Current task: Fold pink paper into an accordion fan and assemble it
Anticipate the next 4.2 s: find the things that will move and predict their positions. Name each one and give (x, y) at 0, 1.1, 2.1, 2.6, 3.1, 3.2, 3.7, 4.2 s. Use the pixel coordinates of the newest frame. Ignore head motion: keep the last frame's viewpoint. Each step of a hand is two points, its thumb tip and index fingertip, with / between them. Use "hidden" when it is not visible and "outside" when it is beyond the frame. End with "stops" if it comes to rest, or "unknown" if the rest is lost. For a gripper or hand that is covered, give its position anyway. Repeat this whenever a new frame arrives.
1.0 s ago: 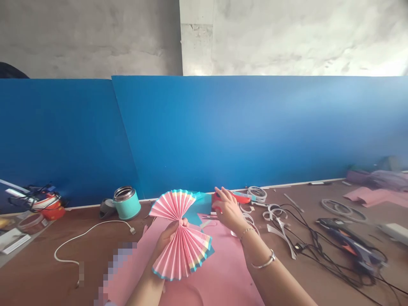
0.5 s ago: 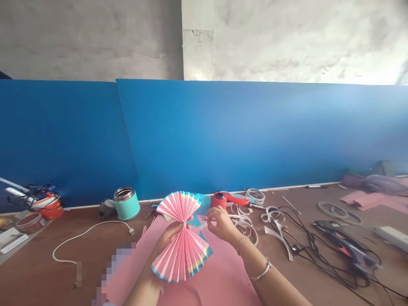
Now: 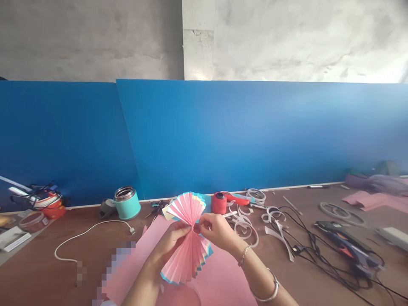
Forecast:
pink pleated paper fan: (190, 233) (190, 231) (176, 212) (199, 236) (209, 240) (205, 235) (186, 214) (187, 216)
left hand: (193, 225)/(197, 228) (194, 223)/(193, 228) (177, 209)/(181, 213) (194, 230)/(197, 242) (208, 239)/(210, 245) (206, 230)/(206, 235) (188, 211)/(186, 213) (191, 213)/(191, 208)
right hand: (204, 227)/(203, 231) (206, 225)/(202, 228) (206, 219)/(202, 222) (211, 211)/(209, 215) (208, 218)/(212, 224) (204, 223)/(208, 226) (205, 220)/(202, 223) (206, 217)/(205, 221)

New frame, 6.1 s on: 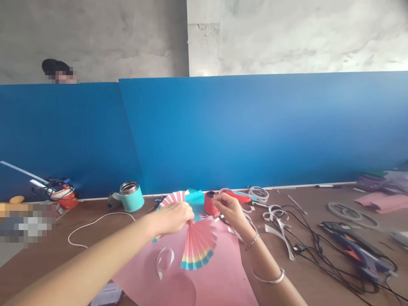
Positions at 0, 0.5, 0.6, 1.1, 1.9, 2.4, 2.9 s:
pink pleated paper fan: (191, 228) (203, 217) (193, 203) (177, 198) (191, 203) (177, 200) (194, 229)
left hand: (184, 220)/(190, 230) (204, 214)/(210, 213) (193, 198)/(199, 196) (175, 201)/(180, 206) (189, 197)/(194, 194) (173, 201)/(179, 206) (184, 225)/(203, 221)
right hand: (213, 201)/(212, 204) (206, 212)/(206, 216) (203, 216)/(203, 220) (204, 215)/(203, 219) (200, 221)/(200, 225) (203, 219)/(200, 225) (214, 201)/(213, 205)

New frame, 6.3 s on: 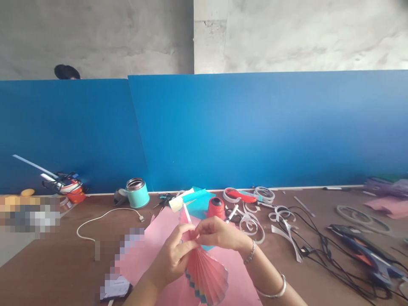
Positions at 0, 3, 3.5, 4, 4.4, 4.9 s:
pink pleated paper fan: (200, 255) (195, 262) (191, 260) (193, 256) (188, 248) (191, 252)
right hand: (197, 240)/(196, 240) (192, 233)/(194, 239) (193, 229)/(192, 234) (190, 227)/(193, 231) (192, 226)/(196, 231) (193, 221)/(198, 227)

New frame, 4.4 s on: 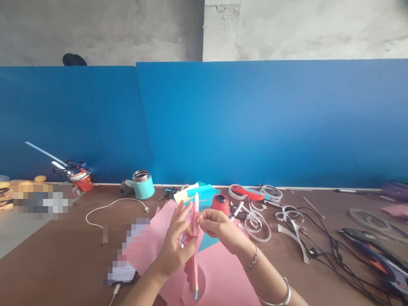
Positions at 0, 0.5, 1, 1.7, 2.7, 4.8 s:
pink pleated paper fan: (194, 242) (196, 246) (189, 247) (195, 247) (199, 250) (192, 231)
left hand: (193, 237)/(190, 245) (195, 233)/(193, 239) (193, 227)/(196, 229) (195, 229)/(200, 227) (191, 228)/(197, 228) (190, 219)/(192, 224)
right hand: (198, 221)/(202, 226) (199, 216)/(204, 222) (200, 222)/(199, 227) (207, 225)/(204, 231) (204, 226)/(202, 232) (202, 228)/(202, 236)

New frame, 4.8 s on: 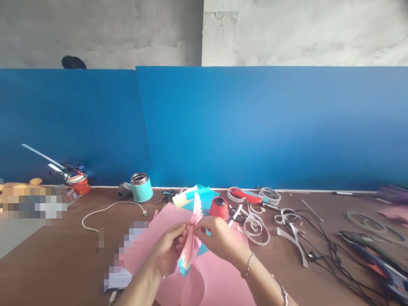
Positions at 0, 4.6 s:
pink pleated paper fan: (191, 235) (184, 224)
left hand: (189, 222)/(191, 228) (175, 215)/(181, 210)

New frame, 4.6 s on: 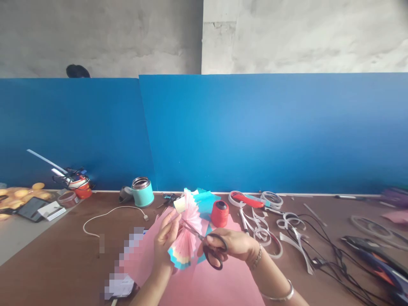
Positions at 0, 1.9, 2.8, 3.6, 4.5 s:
pink pleated paper fan: (186, 229) (180, 241) (183, 235) (196, 238) (200, 238)
black-handled scissors: hidden (234, 249) (233, 267) stops
left hand: (177, 220)/(182, 215) (166, 222)/(160, 212) (184, 227)/(183, 224) (197, 236)/(196, 234) (200, 243)/(197, 240)

